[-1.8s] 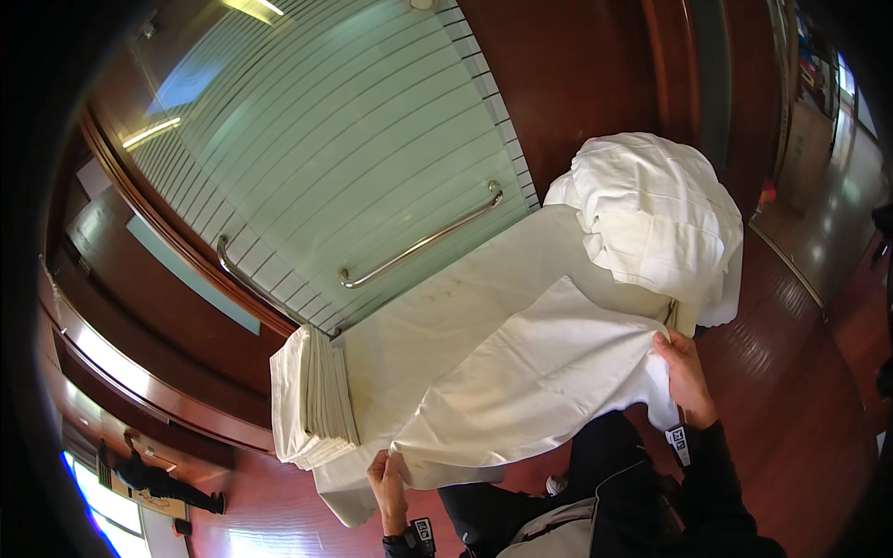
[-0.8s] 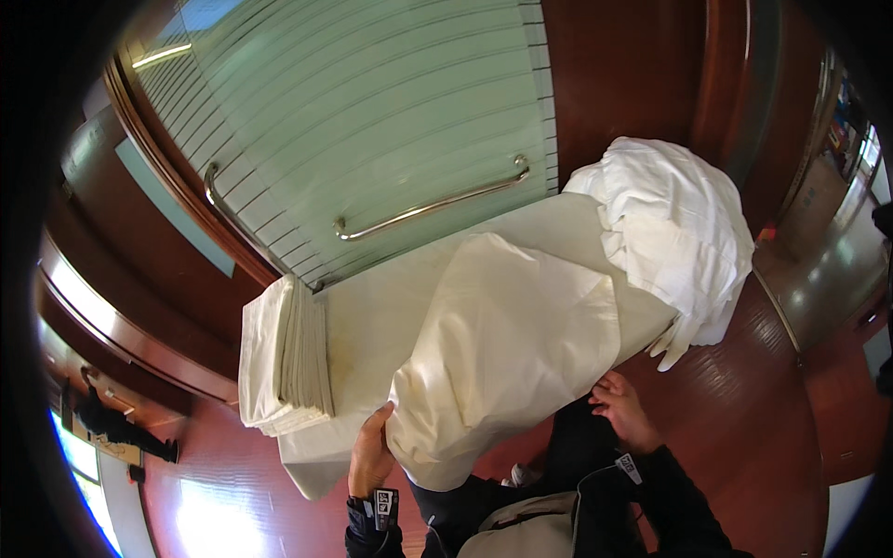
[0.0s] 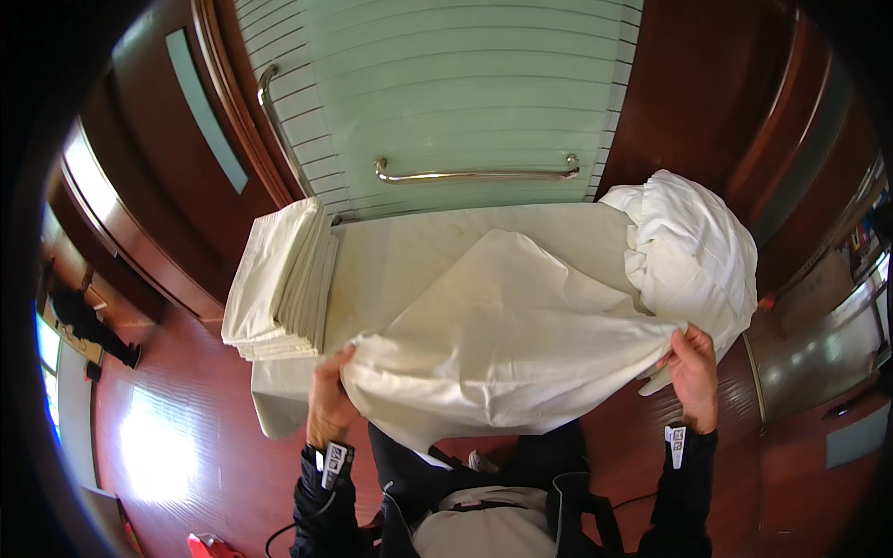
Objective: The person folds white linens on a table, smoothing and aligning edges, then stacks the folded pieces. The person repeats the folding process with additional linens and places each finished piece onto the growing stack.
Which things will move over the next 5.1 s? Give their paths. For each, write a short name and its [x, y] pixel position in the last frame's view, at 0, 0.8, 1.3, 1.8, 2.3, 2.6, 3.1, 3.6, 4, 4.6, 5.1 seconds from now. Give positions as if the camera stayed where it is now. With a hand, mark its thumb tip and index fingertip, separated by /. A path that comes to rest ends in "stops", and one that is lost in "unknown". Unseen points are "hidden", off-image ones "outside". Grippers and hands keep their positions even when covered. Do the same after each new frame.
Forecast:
white pillowcase: [502, 349] [492, 321] [479, 317] [497, 311] [497, 311] [478, 319] [496, 315] stops
left hand: [349, 346]/[370, 340] [392, 291]/[383, 294] [381, 297]/[364, 288] [391, 301]/[359, 295] [385, 305]/[357, 294] [388, 310]/[368, 298] [413, 297]/[400, 293] [417, 293]/[406, 288] stops
right hand: [677, 330]/[663, 331] [571, 294]/[575, 280] [567, 297]/[570, 286] [565, 297]/[568, 294] [563, 298]/[567, 295] [570, 303]/[574, 299] [575, 291]/[581, 287] stops

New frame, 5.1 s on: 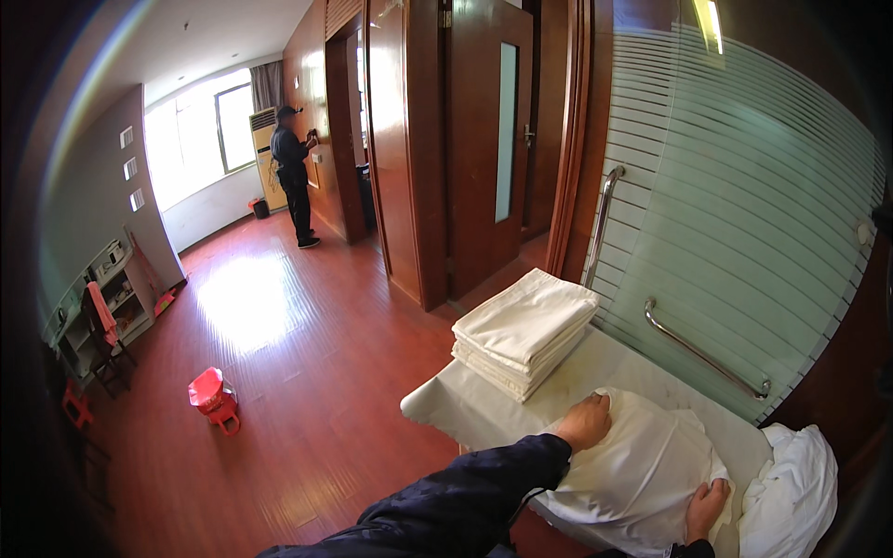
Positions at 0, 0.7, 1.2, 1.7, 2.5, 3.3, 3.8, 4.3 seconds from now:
white pillowcase: [638, 472] [641, 467] [649, 468] [649, 465] [695, 438] [635, 474] [640, 472] [621, 486]
left hand: [606, 416]/[603, 407] [606, 415]/[601, 407] [605, 415]/[598, 408] [605, 412]/[593, 408] [609, 304]/[629, 286] [506, 458]/[506, 458] [518, 471]/[506, 472] [467, 495]/[459, 492]
right hand: [706, 487]/[711, 487] [704, 488]/[711, 484] [700, 490]/[709, 484] [705, 485]/[706, 489] [863, 412]/[852, 419] outside outside outside

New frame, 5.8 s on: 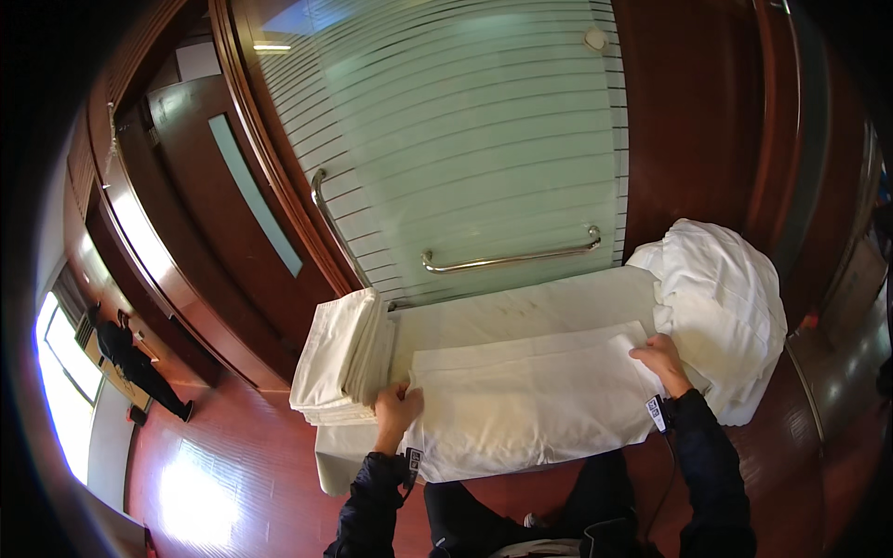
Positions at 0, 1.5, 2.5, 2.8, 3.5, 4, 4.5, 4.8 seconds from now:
white pillowcase: [530, 405] [528, 402] [528, 400] [518, 415] [514, 423] [531, 430] [536, 460] [544, 402]
left hand: [417, 392]/[411, 394] [417, 350]/[414, 362] [343, 380]/[350, 376] [335, 380]/[339, 376] [315, 401]/[317, 404] [328, 415]/[323, 406] [369, 460]/[366, 461] [395, 359]/[396, 363]
right hand: [630, 351]/[643, 354] [622, 328]/[630, 331] [748, 328]/[747, 323] [758, 314]/[754, 311] [756, 331]/[755, 332] [752, 347]/[756, 336] [735, 383]/[739, 380] [671, 292]/[673, 294]

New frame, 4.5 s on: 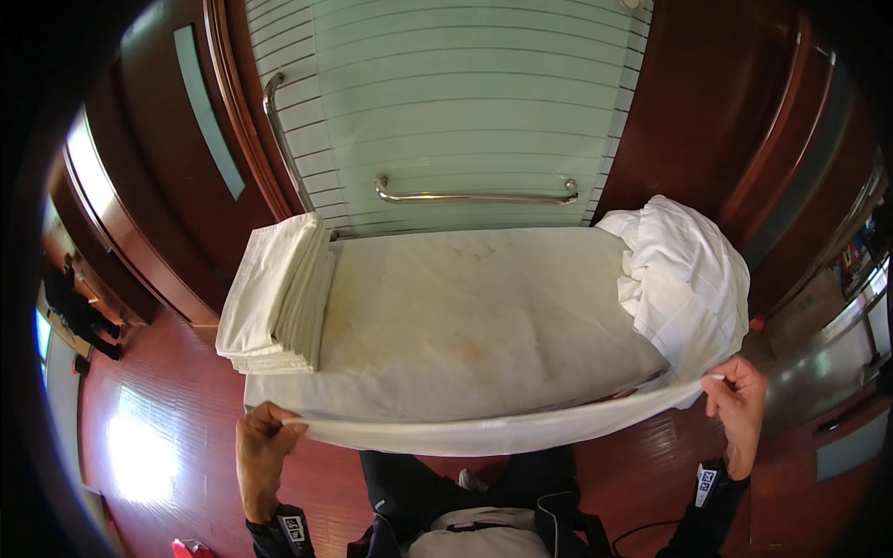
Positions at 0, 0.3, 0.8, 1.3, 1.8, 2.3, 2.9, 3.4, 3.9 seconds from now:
white pillowcase: [495, 435] [499, 363] [489, 352] [490, 352] [488, 349] [483, 344] stops
left hand: [303, 421]/[299, 423] [333, 299]/[334, 303] [362, 289]/[360, 293] [381, 284]/[363, 268] [422, 323]/[401, 290] [484, 368]/[476, 327] [493, 414]/[485, 351] [392, 394]/[409, 351] [345, 412]/[346, 379]
right hand: [704, 377]/[708, 374] [646, 267]/[648, 269] [595, 271]/[598, 269] [596, 265]/[607, 251] [552, 329]/[562, 288] [498, 372]/[499, 320] [504, 407]/[508, 342] [583, 382]/[565, 341] [627, 379]/[620, 344]

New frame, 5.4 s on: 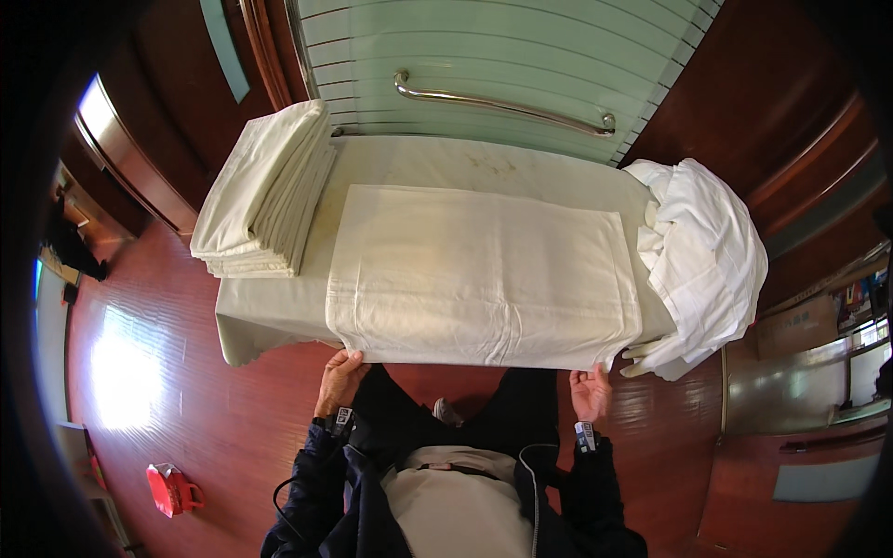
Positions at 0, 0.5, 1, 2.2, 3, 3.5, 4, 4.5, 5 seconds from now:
white pillowcase: [484, 276] [484, 280] [485, 281] [483, 313] [500, 268] stops
left hand: [358, 354]/[359, 351] [354, 357]/[356, 362] [353, 359]/[346, 364] [335, 421]/[337, 411] [338, 209]/[336, 217] [343, 254]/[334, 258] [339, 256]/[334, 260] [342, 255]/[337, 258] [356, 258]/[345, 251]
right hand: [602, 365]/[599, 355] [607, 367]/[605, 366] [602, 368]/[606, 370] [625, 418]/[626, 407] [652, 242]/[651, 256] [628, 283]/[638, 271] [629, 275]/[636, 277] [632, 284]/[642, 284] [631, 277]/[649, 284]

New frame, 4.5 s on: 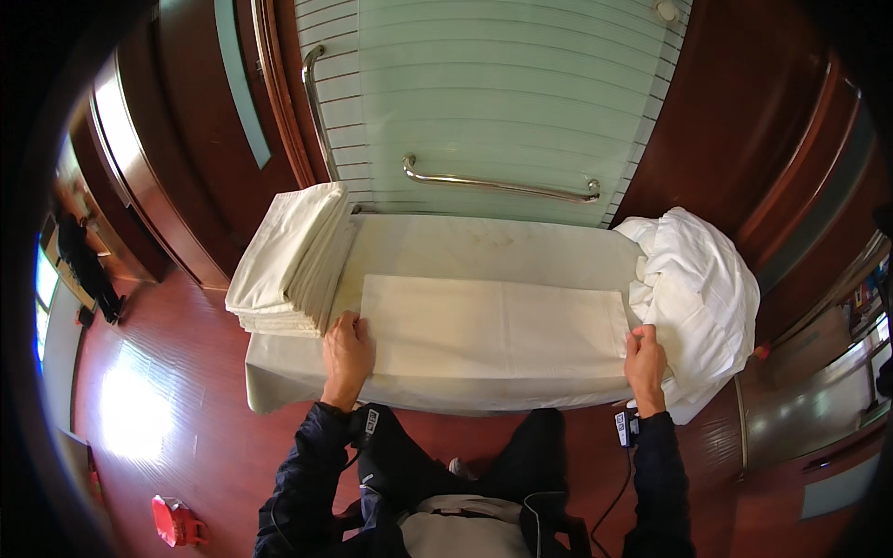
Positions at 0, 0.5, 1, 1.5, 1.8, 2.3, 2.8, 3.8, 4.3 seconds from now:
left hand: [362, 321]/[357, 323] [375, 324]/[365, 317] [499, 367]/[490, 322] [463, 342]/[444, 295] [481, 321]/[469, 280] [408, 284]/[397, 261] [394, 280]/[385, 270] [551, 345]/[522, 303] [565, 343]/[532, 294]
right hand: [628, 336]/[638, 335] [626, 330]/[644, 334] [520, 368]/[536, 325] [551, 345]/[573, 308] [516, 324]/[529, 288] [585, 314]/[608, 288] [614, 347]/[635, 332] [655, 368]/[660, 366] unknown

